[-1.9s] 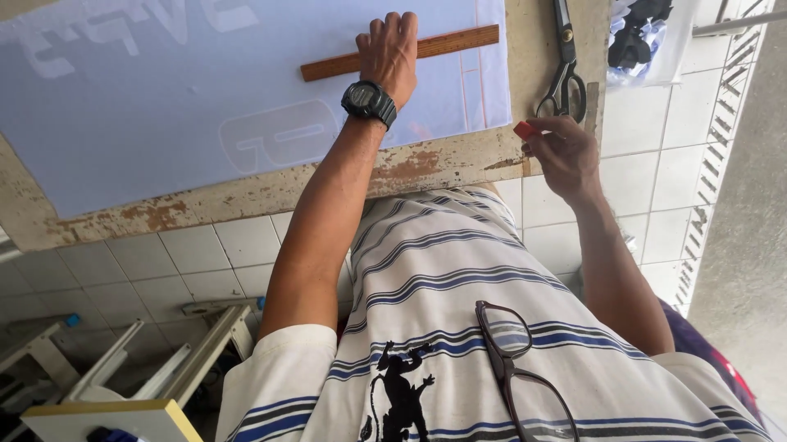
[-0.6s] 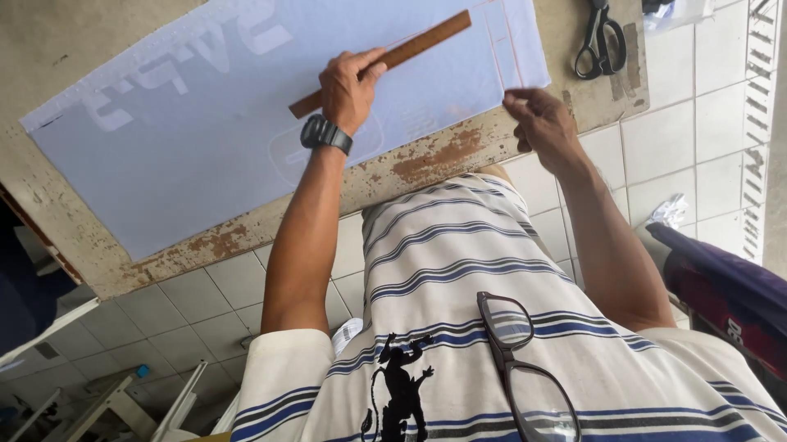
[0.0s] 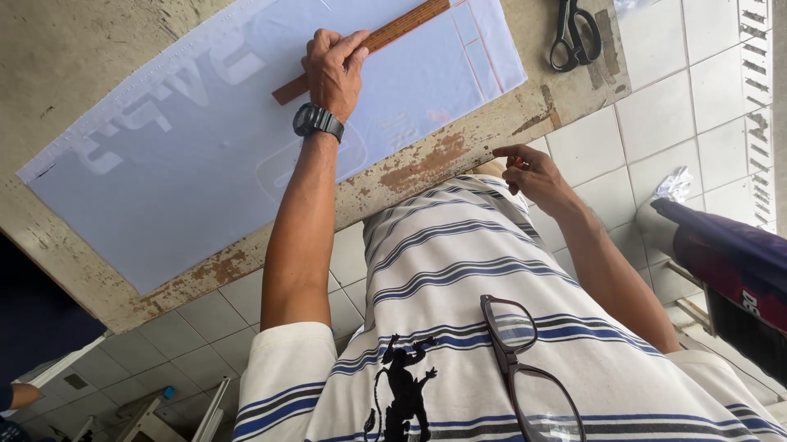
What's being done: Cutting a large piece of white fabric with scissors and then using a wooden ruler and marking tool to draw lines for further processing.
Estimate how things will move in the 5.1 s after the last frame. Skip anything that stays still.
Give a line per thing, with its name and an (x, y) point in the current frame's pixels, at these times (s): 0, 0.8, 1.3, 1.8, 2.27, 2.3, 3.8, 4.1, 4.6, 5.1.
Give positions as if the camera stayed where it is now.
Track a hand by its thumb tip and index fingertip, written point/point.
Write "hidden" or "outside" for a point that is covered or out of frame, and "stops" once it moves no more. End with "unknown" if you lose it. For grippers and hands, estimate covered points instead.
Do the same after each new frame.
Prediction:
wooden ruler: (364, 47) (364, 49) (372, 46) (370, 38) (368, 50) (364, 52) (369, 47) (369, 48) (367, 48) (290, 66)
red tailor's chalk: (515, 176) (494, 159) (430, 162) (362, 142) (336, 144) (336, 146) (320, 100) stops
left hand: (362, 50)/(366, 30) (364, 52)/(367, 34) (374, 43)/(361, 37) (371, 43)/(362, 34) (364, 52)/(358, 46) (365, 52)/(360, 46) (372, 50)/(357, 45) (369, 52)/(358, 45) (367, 51)/(356, 46) (293, 48)/(306, 28)
right hand: (508, 176)/(491, 156) (492, 169)/(483, 145) (437, 164)/(439, 155) (371, 152)/(371, 145) (343, 146)/(346, 143) (344, 147)/(346, 145) (321, 105)/(315, 95) (322, 104)/(318, 96) (322, 102)/(323, 100) (329, 107)/(324, 98)

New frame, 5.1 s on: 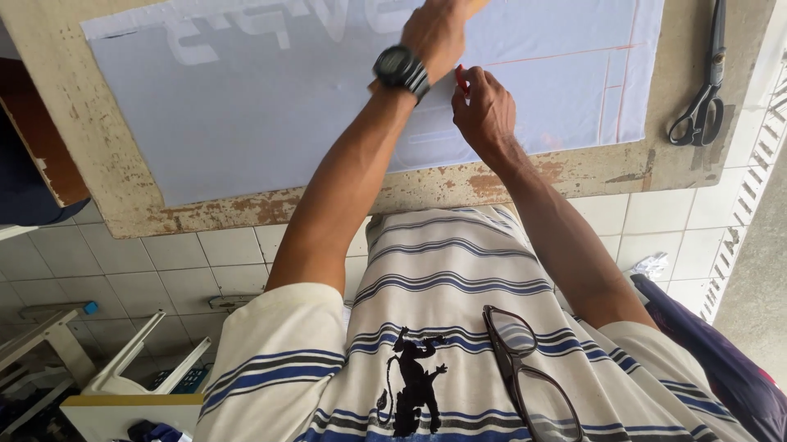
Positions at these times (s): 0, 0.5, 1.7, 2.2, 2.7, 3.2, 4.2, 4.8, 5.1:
wooden ruler: (440, 33) (432, 35) (446, 49) (450, 49) (449, 47) (449, 33) (608, 70) (619, 86) (619, 83)
red tailor's chalk: (461, 77) (496, 101) (517, 109) (526, 134) (535, 160) (546, 189) (702, 164) (699, 139) (695, 89)
left hand: (455, 16)/(477, 3) (448, 52)/(424, 15) (451, 98)/(449, 13) (454, 98)/(451, 12) (452, 101)/(449, 14) (457, 77)/outside (592, 86)/(578, 58) (615, 102)/(604, 27) (613, 98)/(595, 30)
right hand: (464, 89)/(464, 79) (493, 106)/(494, 106) (525, 117)/(524, 109) unknown

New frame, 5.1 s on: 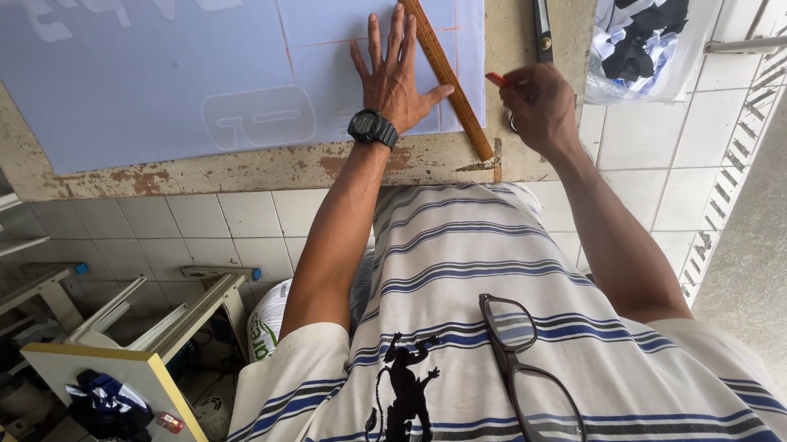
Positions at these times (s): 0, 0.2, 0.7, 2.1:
red tailor's chalk: (496, 80) (494, 56) (474, 39) (511, 116)
right hand: (506, 90)/(506, 85) (501, 65)/(502, 59) (482, 44)/(484, 39) (520, 117)/(506, 108)

